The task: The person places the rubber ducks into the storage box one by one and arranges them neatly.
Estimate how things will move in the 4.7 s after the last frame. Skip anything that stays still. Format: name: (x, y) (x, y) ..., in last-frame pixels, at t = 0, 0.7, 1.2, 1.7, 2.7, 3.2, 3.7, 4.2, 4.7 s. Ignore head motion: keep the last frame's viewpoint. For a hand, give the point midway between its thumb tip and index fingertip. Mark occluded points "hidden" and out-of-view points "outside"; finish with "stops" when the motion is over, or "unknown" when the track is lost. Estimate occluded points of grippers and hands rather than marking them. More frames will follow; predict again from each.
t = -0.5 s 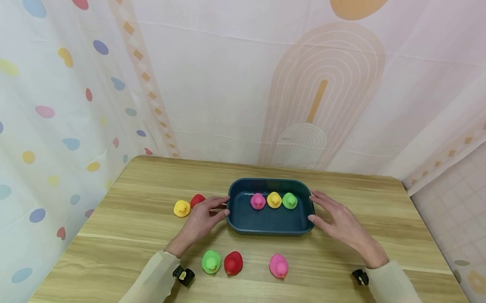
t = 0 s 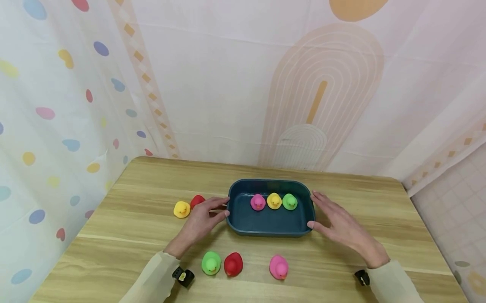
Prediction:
green rubber duck: (211, 263) (211, 263) (211, 263) (211, 263) (211, 265) (211, 265) (210, 257) (211, 250) (215, 242)

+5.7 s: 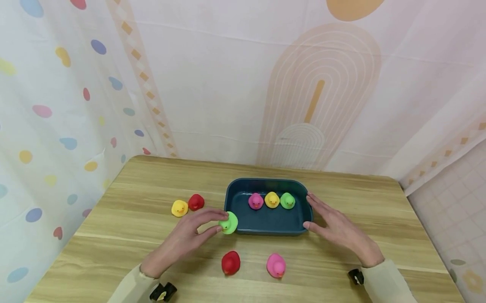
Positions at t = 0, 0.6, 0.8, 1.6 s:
green rubber duck: (228, 223) (237, 212) (240, 209) hidden
left hand: (215, 224) (224, 213) (227, 209) unknown

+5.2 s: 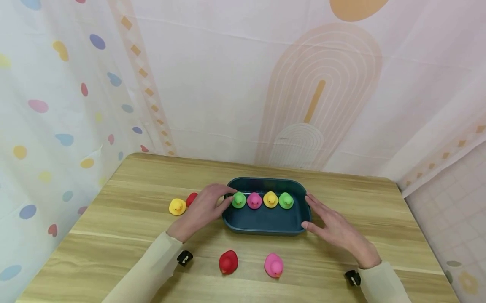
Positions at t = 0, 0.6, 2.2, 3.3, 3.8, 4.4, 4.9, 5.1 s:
yellow rubber duck: (177, 207) (177, 207) (177, 207) (177, 207) (182, 206) (189, 205) (198, 208) (202, 209)
left hand: (224, 196) (211, 201) (175, 203) (169, 208) (172, 207) (178, 207) (187, 209) (191, 210)

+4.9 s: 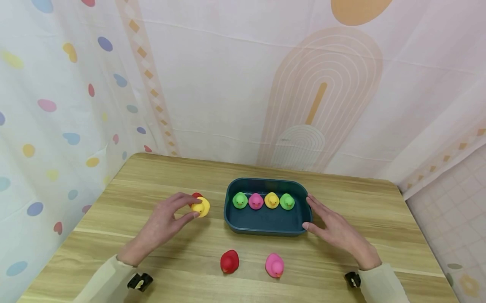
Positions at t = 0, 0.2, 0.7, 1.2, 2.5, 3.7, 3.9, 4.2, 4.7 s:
yellow rubber duck: (200, 207) (204, 209) (215, 209) (226, 209) (240, 214) (240, 215) stops
left hand: (190, 209) (194, 210) (204, 210) (215, 210) (230, 214) stops

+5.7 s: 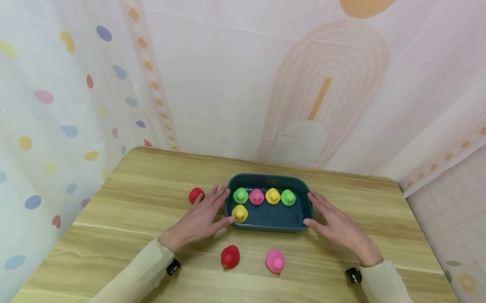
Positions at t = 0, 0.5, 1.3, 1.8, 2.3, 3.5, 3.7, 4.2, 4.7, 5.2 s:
pink rubber duck: (275, 261) (275, 261) (275, 261) (275, 261) (275, 261) (271, 243) (270, 238) (265, 225) (262, 213) (259, 210)
right hand: (294, 206) (286, 221) (267, 252) (265, 259) (264, 262) (262, 246) (261, 241) (258, 224) (253, 213) (249, 208)

